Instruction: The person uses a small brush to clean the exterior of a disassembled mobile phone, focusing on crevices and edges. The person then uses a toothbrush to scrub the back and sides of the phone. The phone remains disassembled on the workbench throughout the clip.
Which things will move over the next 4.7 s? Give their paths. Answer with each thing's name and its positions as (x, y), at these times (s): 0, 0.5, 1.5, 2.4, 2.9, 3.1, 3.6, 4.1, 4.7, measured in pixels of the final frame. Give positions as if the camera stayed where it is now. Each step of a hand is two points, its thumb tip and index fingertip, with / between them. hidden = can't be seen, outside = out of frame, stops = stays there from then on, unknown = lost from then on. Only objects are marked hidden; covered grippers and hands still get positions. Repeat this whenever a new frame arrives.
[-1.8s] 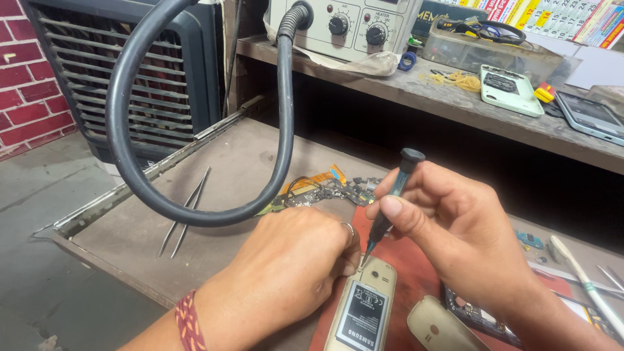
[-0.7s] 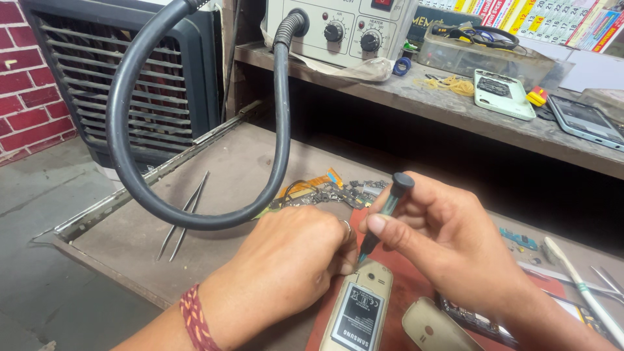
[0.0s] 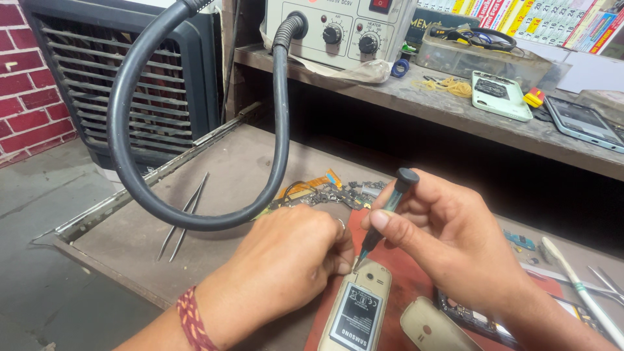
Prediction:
black and teal precision screwdriver: (386, 214) (469, 220) (536, 163) (622, 214) (591, 218) (583, 219) (543, 214) (532, 217) (538, 223)
left hand: (334, 266)/(338, 264) (421, 276)/(435, 250) (535, 144)/(527, 139) outside outside/(609, 206) outside/(615, 217) (582, 235)/(554, 188) (549, 234)/(552, 196) (563, 244)/(550, 203)
right hand: (373, 220)/(368, 210) (461, 231)/(448, 218) (522, 181)/(515, 164) (602, 282)/(539, 223) (562, 275)/(538, 241) (554, 277)/(538, 241) (534, 263)/(520, 236) (528, 268)/(493, 224) (526, 282)/(471, 204)

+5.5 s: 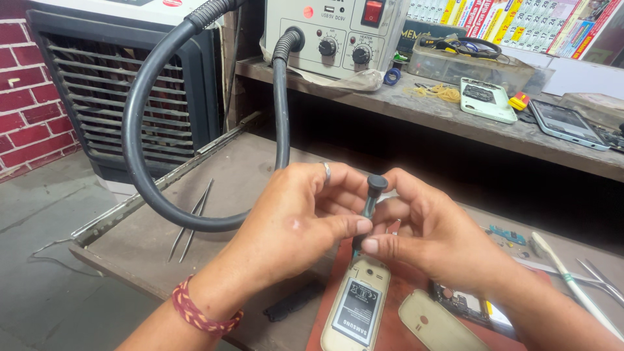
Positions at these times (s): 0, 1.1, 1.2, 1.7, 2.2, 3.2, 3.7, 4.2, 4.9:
left hand: (361, 223)/(371, 194) (366, 229)/(376, 195) (372, 234)/(377, 198) (381, 230)/(386, 200) (385, 239)/(387, 198) (372, 238)/(373, 193) (362, 223)/(372, 187) (359, 229)/(365, 186) (363, 223)/(374, 187)
right hand: (366, 245)/(362, 205) (365, 247)/(364, 202) (365, 241)/(368, 202) (363, 255)/(357, 198) (363, 256)/(357, 193) (357, 249)/(354, 189) (354, 253)/(349, 189) (348, 241)/(352, 190) (359, 246)/(353, 184)

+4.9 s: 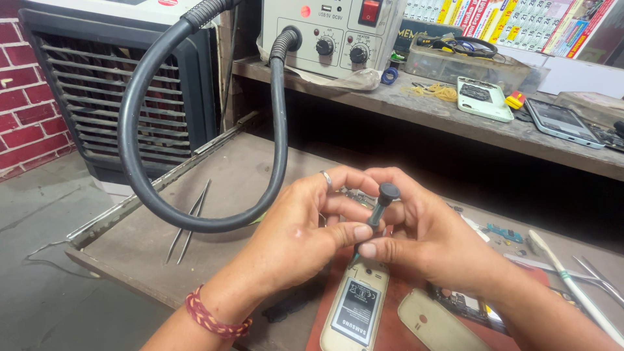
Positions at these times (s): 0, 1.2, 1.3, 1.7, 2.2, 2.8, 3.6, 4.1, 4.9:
black and teal precision screwdriver: (373, 219) (387, 224) (393, 226) (384, 207) (362, 204) (358, 208) (358, 214) (367, 204) (407, 162)
beige Samsung phone with exposed battery: (356, 306) (356, 306) (356, 306) (356, 306) (348, 292) (348, 292) (350, 291) (349, 292) (363, 259)
left hand: (366, 229)/(378, 192) (377, 238)/(392, 192) (381, 241)/(400, 192) (356, 238)/(350, 215) (325, 287)/(344, 240) (327, 285)/(346, 231) (331, 287)/(349, 223) (329, 290)/(350, 225) (345, 219)/(340, 206)
right hand: (363, 252)/(355, 188) (367, 257)/(358, 179) (372, 261)/(360, 181) (379, 229)/(376, 175) (354, 225)/(351, 202) (347, 229)/(345, 213) (344, 238)/(345, 218) (350, 225)/(355, 208) (391, 176)/(396, 169)

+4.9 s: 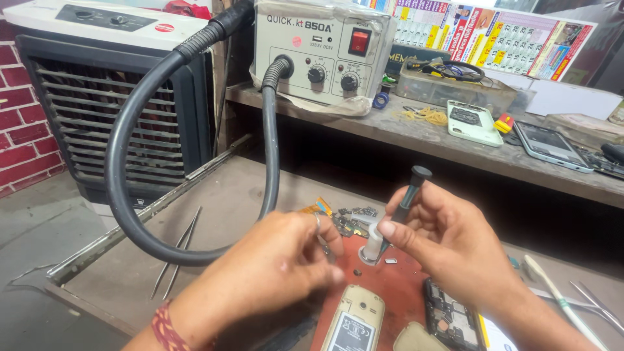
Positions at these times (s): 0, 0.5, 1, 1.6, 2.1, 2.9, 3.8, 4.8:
black and teal precision screwdriver: (401, 212) (432, 227) (457, 226) (451, 231) (419, 237) (413, 239) (400, 250) (360, 237)
beige Samsung phone with exposed battery: (354, 327) (376, 333) (336, 321) (353, 332) stops
left hand: (334, 279)/(329, 261) outside/(353, 253) outside/(355, 254) (402, 330)/(374, 266) (310, 284)/(317, 269) (310, 251)/(319, 248) (371, 269)/(368, 273) (307, 277)/(306, 276)
right hand: (383, 228)/(389, 218) (409, 246)/(414, 234) (437, 244)/(443, 230) (431, 251)/(437, 236) (399, 254)/(404, 242) (395, 257)/(399, 244) (385, 271)/(384, 256) (350, 255)/(348, 240)

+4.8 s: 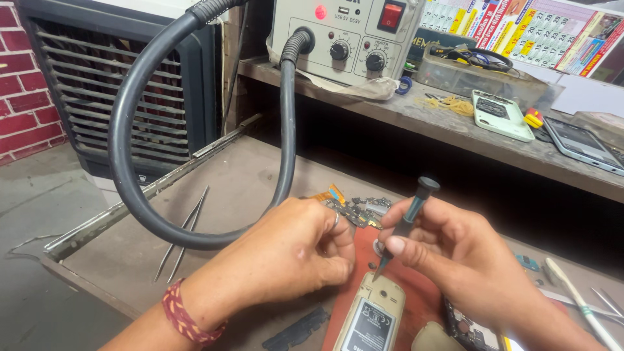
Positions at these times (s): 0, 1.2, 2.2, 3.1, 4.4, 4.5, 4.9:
black and teal precision screwdriver: (404, 226) (392, 249) (419, 282) (442, 262) (457, 261) (457, 259) (443, 262)
beige Samsung phone with exposed battery: (371, 320) (371, 320) (373, 330) (381, 295) (381, 291) (379, 288) (373, 285)
left hand: (341, 271)/(340, 269) (378, 264)/(374, 226) outside/(385, 308) outside/(403, 277) (388, 337)/(389, 295) (380, 323)/(386, 287) (368, 306)/(374, 277)
right hand: (391, 247)/(385, 228) (380, 276)/(378, 269) (413, 312)/(408, 308) (435, 296)/(424, 289) (450, 295)/(438, 292) (451, 294)/(440, 293) (441, 298)/(432, 293)

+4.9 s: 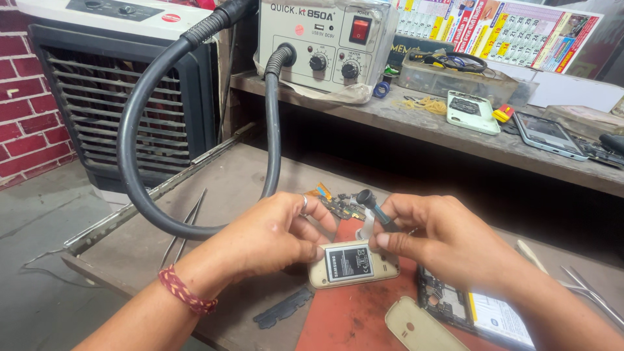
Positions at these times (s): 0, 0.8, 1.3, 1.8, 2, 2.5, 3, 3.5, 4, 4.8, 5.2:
black and teal precision screwdriver: (382, 217) (390, 217) (397, 225) (416, 224) (419, 222) (426, 210) (420, 213) (416, 221) (419, 224) (415, 229) (413, 233)
beige Samsung phone with exposed battery: (353, 263) (360, 271) (360, 273) (368, 272) (368, 275) (361, 269) (356, 274) (351, 277) (356, 279) (354, 291) (353, 290)
left hand: (322, 252)/(329, 232) (327, 254)/(341, 238) (356, 272)/(362, 244) (377, 291)/(389, 243) (384, 285)/(392, 249) (378, 267)/(394, 250) (370, 266)/(389, 254) (363, 266)/(383, 257) (368, 272)/(388, 261) (367, 288)/(386, 267) (358, 289)/(381, 268)
right hand: (380, 244)/(375, 243) (383, 241)/(378, 242) (395, 250)/(389, 250) (415, 250)/(406, 249) (417, 248)/(411, 250) (418, 239)/(410, 234) (415, 243)/(409, 239) (413, 251)/(402, 250) (415, 254)/(404, 252) (413, 259)/(401, 256) (410, 263)/(399, 261)

